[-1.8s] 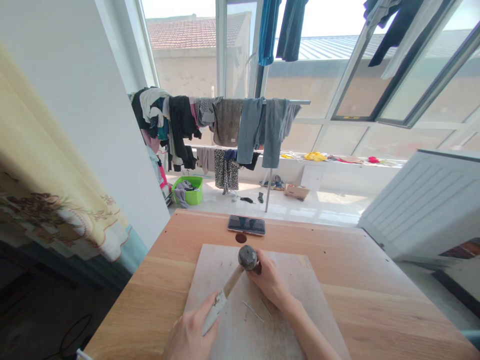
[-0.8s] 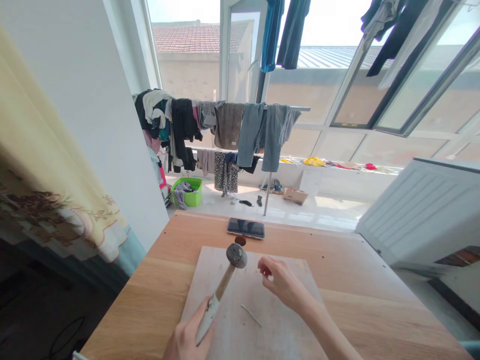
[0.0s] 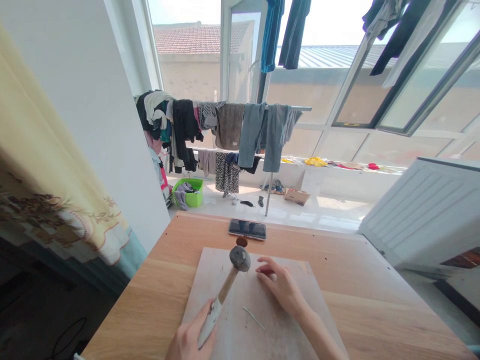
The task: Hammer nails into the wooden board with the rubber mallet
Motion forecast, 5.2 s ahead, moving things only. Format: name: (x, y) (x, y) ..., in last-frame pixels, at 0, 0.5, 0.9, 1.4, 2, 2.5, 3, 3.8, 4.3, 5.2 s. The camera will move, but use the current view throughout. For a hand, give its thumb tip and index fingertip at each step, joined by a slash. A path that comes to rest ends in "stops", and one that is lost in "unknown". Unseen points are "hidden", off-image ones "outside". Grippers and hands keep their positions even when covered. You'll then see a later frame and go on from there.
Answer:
rubber mallet: (227, 284) (240, 277) (245, 278) (246, 282) (229, 283) (230, 283) (231, 283) (245, 280) (255, 279) (256, 282)
steel nail: (258, 322) (258, 322) (258, 322) (258, 322) (256, 324) (276, 275) (272, 270) (270, 273) (270, 273) hidden
left hand: (208, 325)/(214, 299) (221, 315)/(226, 290) (224, 316)/(229, 291) (223, 319)/(232, 295) (213, 324)/(215, 299) (212, 324)/(216, 299) (211, 325)/(216, 300) (225, 321)/(230, 295) (235, 316)/(240, 292) (234, 319)/(243, 294)
right hand: (260, 273)/(256, 263) (261, 272)/(257, 262) (261, 272)/(258, 263) (265, 276)/(258, 259) (274, 336)/(258, 327) (286, 282)/(276, 283) (281, 280)/(273, 291) (273, 274)/(267, 260) (272, 274)/(269, 271) (275, 276)/(269, 266)

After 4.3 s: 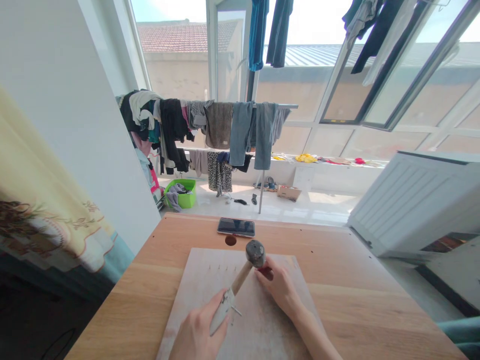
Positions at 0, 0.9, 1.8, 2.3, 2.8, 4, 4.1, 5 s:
rubber mallet: (241, 277) (241, 280) (215, 281) (215, 280) (216, 281) (253, 284) (248, 285) (221, 277)
steel nail: (233, 320) (233, 320) hidden hidden (270, 268) (271, 277) (269, 275) (266, 274)
steel nail: (236, 311) (236, 311) (236, 311) (236, 311) (236, 311) hidden hidden (268, 281)
left hand: (220, 316)/(226, 291) (219, 318)/(228, 293) (199, 326)/(201, 301) (197, 325)/(201, 300) (196, 325)/(201, 299) (229, 319)/(240, 297) (223, 323)/(232, 298) (206, 322)/(208, 298)
right hand: (258, 271)/(256, 268) (261, 273)/(255, 264) (233, 311)/(233, 309) (222, 321)/(227, 325) (272, 270)/(269, 271) (273, 277)/(268, 254) (272, 275)/(268, 253) (270, 285)/(266, 284)

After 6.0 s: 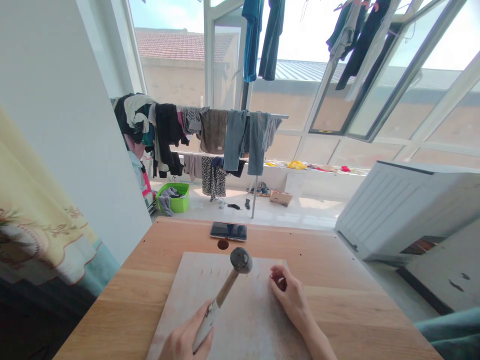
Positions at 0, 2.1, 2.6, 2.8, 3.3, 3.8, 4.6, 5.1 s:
rubber mallet: (227, 285) (244, 340) stops
pale wooden board: (235, 311) hidden hidden hidden (211, 305) stops
steel nail: (257, 276) (257, 276) (257, 276) (257, 276) (257, 276) (242, 272) hidden hidden
steel nail: (271, 277) (339, 279) (339, 279) (339, 279) hidden hidden hidden hidden

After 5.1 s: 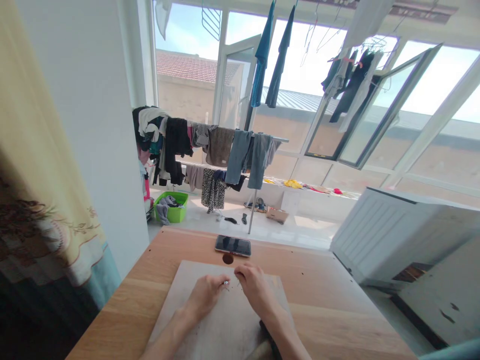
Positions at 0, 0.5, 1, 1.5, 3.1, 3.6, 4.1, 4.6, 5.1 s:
rubber mallet: (265, 344) (265, 344) (265, 344) (265, 344) (265, 344) (287, 334) (312, 324) (324, 319) (319, 326)
pale wooden board: (227, 316) (227, 316) (229, 316) (173, 336) (247, 342) (243, 338) stops
left hand: (227, 282)/(233, 282) (229, 291)/(237, 296) (173, 342)/(180, 319) (103, 336)/(102, 321) (197, 341)/(202, 333) outside (206, 359)/(215, 358) (218, 358)/(230, 356) outside/(239, 317)
right hand: (239, 273)/(232, 280) (244, 292)/(236, 297) (291, 337)/(285, 325) (240, 346)/(240, 321) unknown

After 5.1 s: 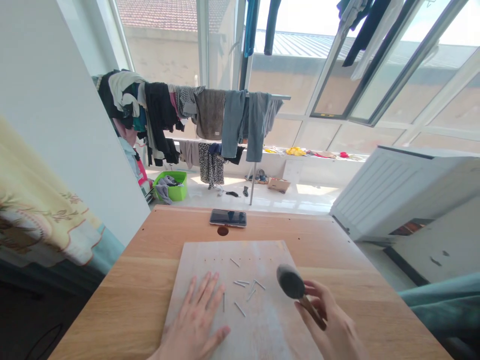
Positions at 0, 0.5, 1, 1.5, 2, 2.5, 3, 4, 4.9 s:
rubber mallet: (305, 301) (307, 309) (304, 316) (303, 315) (306, 316) (296, 282) (299, 281) (298, 283) (295, 283)
steel nail: (235, 262) (235, 262) (246, 266) (277, 257) (276, 262) stops
left hand: (225, 326)/(228, 287) (222, 292)/(229, 274) (239, 267)/(241, 274) (276, 261)/(284, 262) (277, 262)/(283, 263) (274, 262)/(282, 258) (274, 262)/(280, 264) (276, 262)/(281, 257) (261, 295)/(261, 290)
right hand: (297, 301)/(301, 284) (309, 313)/(301, 293) (306, 326)/(294, 312) (306, 324)/(294, 313) (299, 323)/(292, 321) (293, 269)/(286, 268) (296, 273)/(288, 266) (296, 278)/(288, 274) (292, 277)/(286, 273)

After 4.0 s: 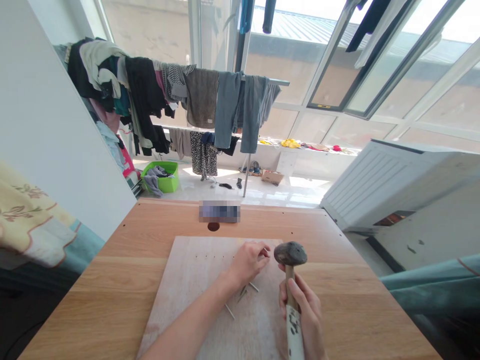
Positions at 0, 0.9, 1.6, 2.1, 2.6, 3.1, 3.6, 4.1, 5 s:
rubber mallet: (291, 283) (287, 282) (287, 281) (277, 281) (270, 281) (279, 281) (278, 283) (272, 282) (275, 301)
steel nail: (253, 287) (255, 287) (255, 253) (256, 253) (254, 253) (257, 258) (257, 258) hidden hidden
steel nail: (235, 282) (235, 282) (235, 282) (235, 282) (235, 282) (239, 286) (244, 251) (244, 252) (242, 255)
steel nail: (231, 285) (231, 285) (231, 285) (231, 285) (231, 285) (231, 285) (231, 285) (231, 285) (231, 264)
left hand: (268, 259)/(273, 253) (251, 294)/(252, 289) (253, 257)/(261, 255) (256, 258)/(262, 252) (255, 258)/(263, 246) (236, 293)/(236, 289) (245, 254)/(250, 252) (244, 258)/(249, 252) (237, 280)/(241, 271)
right hand: (289, 279)/(281, 273) (284, 277)/(278, 271) (285, 275)/(276, 269) (275, 277)/(266, 273) (269, 276)/(263, 281) (278, 276)/(271, 284) (275, 278)/(270, 283) (270, 278)/(262, 275) (274, 302)/(265, 303)

